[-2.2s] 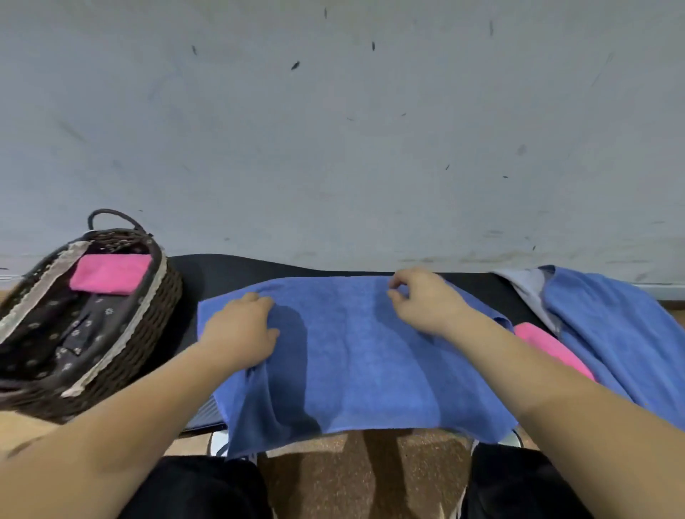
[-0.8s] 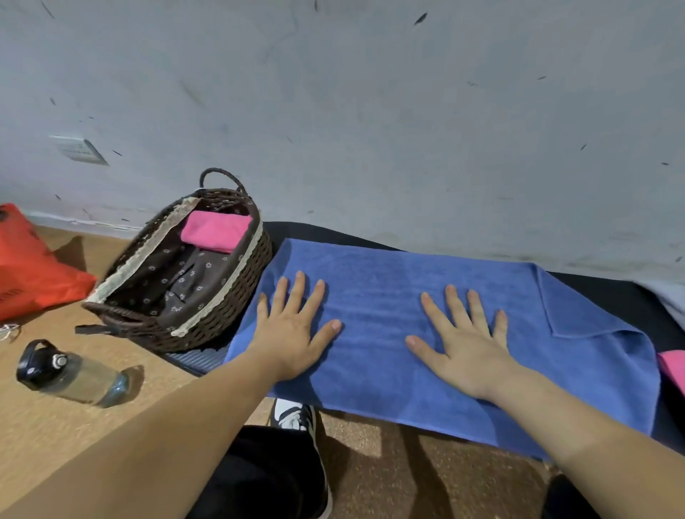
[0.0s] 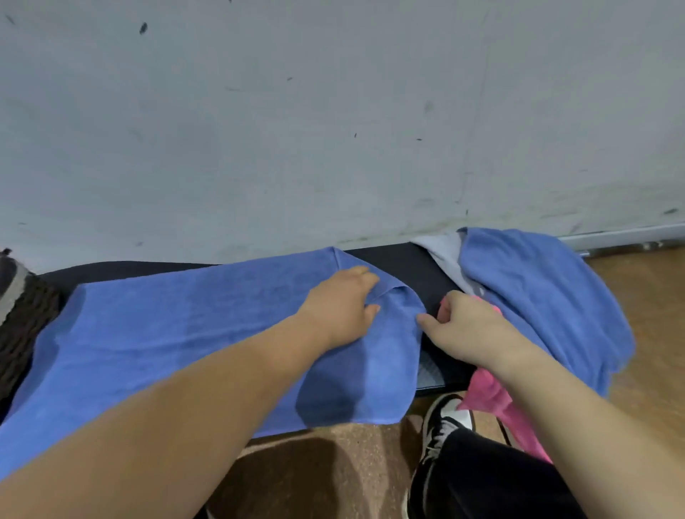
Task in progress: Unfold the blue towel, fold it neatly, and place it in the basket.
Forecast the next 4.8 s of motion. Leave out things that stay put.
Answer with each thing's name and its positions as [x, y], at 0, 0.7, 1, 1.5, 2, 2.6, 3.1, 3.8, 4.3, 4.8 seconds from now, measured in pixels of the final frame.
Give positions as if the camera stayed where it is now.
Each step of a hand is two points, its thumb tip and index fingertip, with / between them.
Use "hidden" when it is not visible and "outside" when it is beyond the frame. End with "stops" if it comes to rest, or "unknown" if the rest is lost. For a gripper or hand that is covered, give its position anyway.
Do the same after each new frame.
blue towel: [219, 337] [285, 351] [243, 326] [249, 323] [262, 312] [304, 347] [247, 324] [219, 356] [265, 348] [260, 353]
left hand: [372, 303]/[364, 302] [384, 227]/[387, 198] [399, 305]/[388, 266] [411, 293]/[394, 262] [401, 253]/[395, 250] [385, 216]/[382, 207] [190, 239]/[197, 246] [163, 329]/[163, 312] [197, 351]/[196, 333] [196, 360]/[185, 370]
right hand: [419, 316]/[445, 324] [423, 319]/[443, 311] [432, 348]/[448, 332] [456, 346]/[462, 335] [444, 335]/[457, 342] [417, 306]/[452, 326] [171, 332]/[202, 340] [229, 349]/[254, 303] [305, 354]/[331, 300] [210, 319]/[221, 292]

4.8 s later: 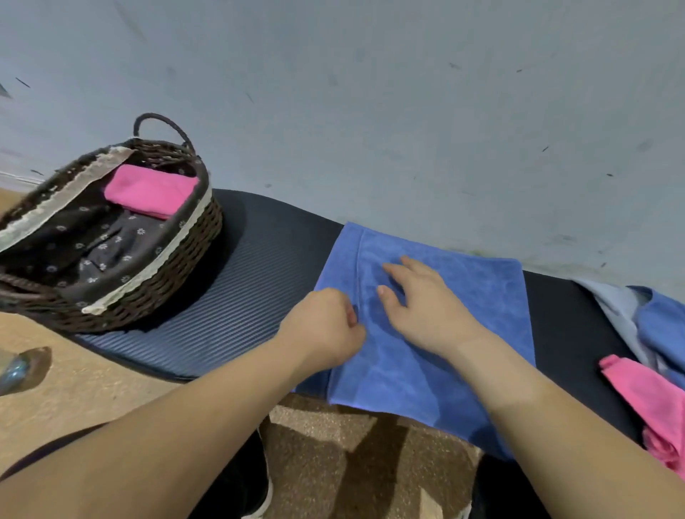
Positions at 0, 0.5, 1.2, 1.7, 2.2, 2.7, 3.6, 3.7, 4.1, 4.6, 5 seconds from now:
blue towel: [423, 342] [400, 334] [407, 337] [392, 337] [390, 335] [410, 333] [459, 343] [458, 343] [441, 332] [429, 312] [432, 326]
left hand: [357, 326]/[345, 331] [354, 297]/[348, 290] [347, 318]/[347, 301] [309, 335]/[303, 312] [292, 347]/[287, 317] [350, 346]/[338, 301] [452, 375]/[430, 322] [445, 359]/[424, 310] [420, 324]/[415, 278] [392, 404]/[405, 320] [372, 376]/[395, 338]
right hand: [380, 291]/[385, 266] [371, 236]/[376, 221] [383, 190]/[387, 193] [352, 220]/[356, 228] [353, 217]/[359, 215] [425, 275]/[438, 260] [484, 366]/[536, 334] [479, 362]/[503, 320] [460, 369]/[465, 318] [433, 324]/[457, 294] [439, 406]/[451, 337]

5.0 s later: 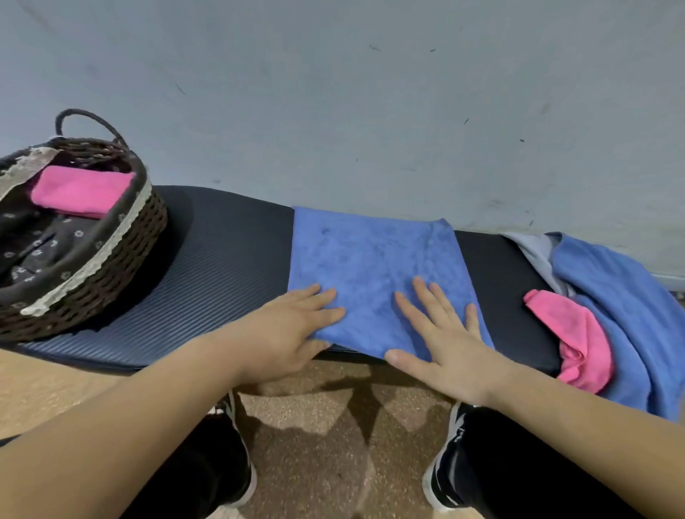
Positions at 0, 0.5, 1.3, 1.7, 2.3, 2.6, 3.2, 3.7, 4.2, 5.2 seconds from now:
blue towel: [377, 284] [368, 281] [374, 301] [375, 303] [360, 288] [406, 295] [437, 296] [424, 298] [421, 296] [430, 289]
left hand: [328, 335]/[346, 300] [276, 294]/[286, 301] [294, 261]/[292, 263] [304, 276]/[302, 258] [301, 236]/[287, 243] [368, 235]/[363, 234] [456, 298]/[448, 258] [413, 304]/[406, 267] [401, 295]/[377, 279] [433, 300]/[431, 257]
right hand: [389, 350]/[396, 291] [466, 325]/[461, 328] [444, 275]/[462, 285] [446, 266]/[465, 261] [389, 320]/[399, 263] [419, 285]/[423, 262] [456, 268]/[460, 289] [440, 277]/[462, 281] [427, 332]/[428, 262] [420, 329]/[424, 256]

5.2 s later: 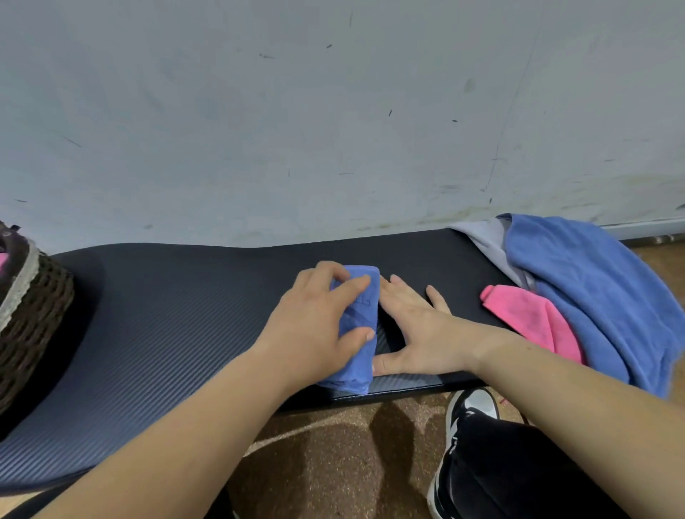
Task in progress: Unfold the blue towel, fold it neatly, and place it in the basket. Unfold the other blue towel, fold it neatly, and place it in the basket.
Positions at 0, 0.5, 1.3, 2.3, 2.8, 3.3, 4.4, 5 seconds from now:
blue towel: [353, 326] [356, 330] [195, 319] outside outside outside stops
blue towel: [597, 294] [597, 294] [597, 294] hidden hidden hidden [637, 298] [579, 333]
left hand: [370, 330]/[364, 277] [373, 331]/[330, 299] [157, 350]/[137, 307] outside outside outside/[11, 266] [446, 292]/[452, 279] [453, 261]/[449, 197]
right hand: [363, 364]/[359, 276] [370, 302]/[369, 285] [245, 325]/[236, 305] outside outside [26, 285]/[39, 291] [554, 261]/[552, 261] [514, 195]/[522, 212]

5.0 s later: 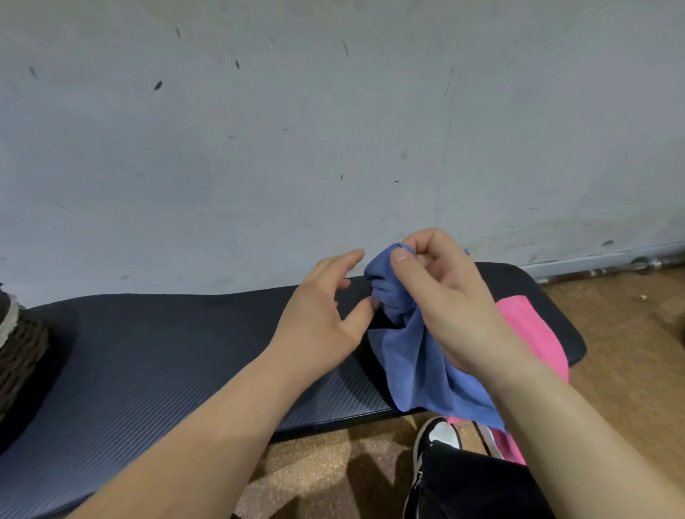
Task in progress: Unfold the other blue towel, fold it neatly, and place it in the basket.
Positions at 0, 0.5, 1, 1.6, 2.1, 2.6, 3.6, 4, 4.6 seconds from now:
blue towel: [423, 348] [408, 354] [287, 321] [197, 391] [226, 390] [213, 394] [198, 374] [198, 372] [229, 350]
left hand: [371, 300]/[366, 251] [332, 286]/[347, 282] [180, 257]/[173, 293] [103, 328]/[93, 354] [137, 313]/[140, 292] [118, 385]/[119, 371] [165, 368]/[144, 330] [202, 342]/[185, 310] [360, 349]/[368, 346]
right hand: [394, 252]/[401, 264] [375, 282]/[390, 282] [363, 256]/[353, 275] [325, 276]/[338, 300] [308, 278]/[313, 270] [223, 372]/[232, 325] [184, 387]/[215, 328] [227, 361]/[243, 310] [424, 332]/[432, 322]

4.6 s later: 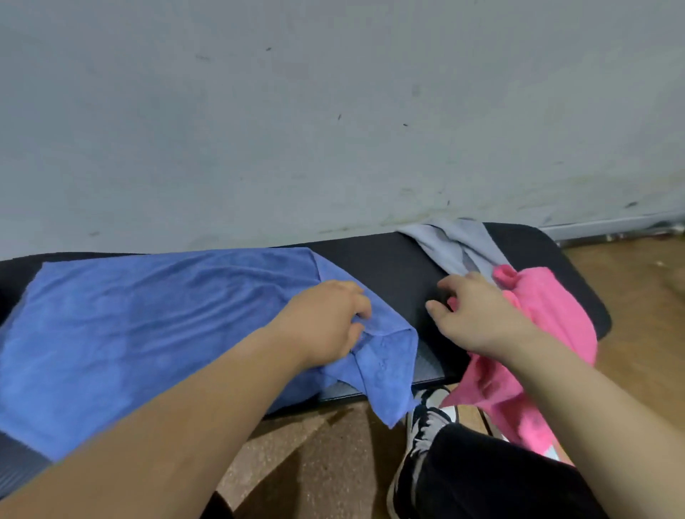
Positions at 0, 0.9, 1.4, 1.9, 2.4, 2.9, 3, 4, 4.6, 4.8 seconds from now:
blue towel: [193, 326] [284, 340] [256, 342] [258, 329] [233, 333] [245, 331] [256, 329] [247, 316] [323, 346] [319, 352]
left hand: [354, 322]/[364, 317] [389, 217]/[385, 190] [280, 328]/[274, 292] [1, 409]/outside outside [45, 410]/[30, 366] [73, 419]/[56, 369] [395, 268]/[428, 246] [426, 218]/[419, 219] [399, 215]/[390, 218]
right hand: [429, 303]/[438, 292] [434, 288]/[441, 283] [316, 347]/[321, 316] [115, 384]/[144, 345] [119, 396]/[139, 351] [124, 393]/[136, 342] [144, 394]/[152, 341] [434, 326]/[460, 325] [489, 281]/[503, 290] [456, 288]/[475, 307]

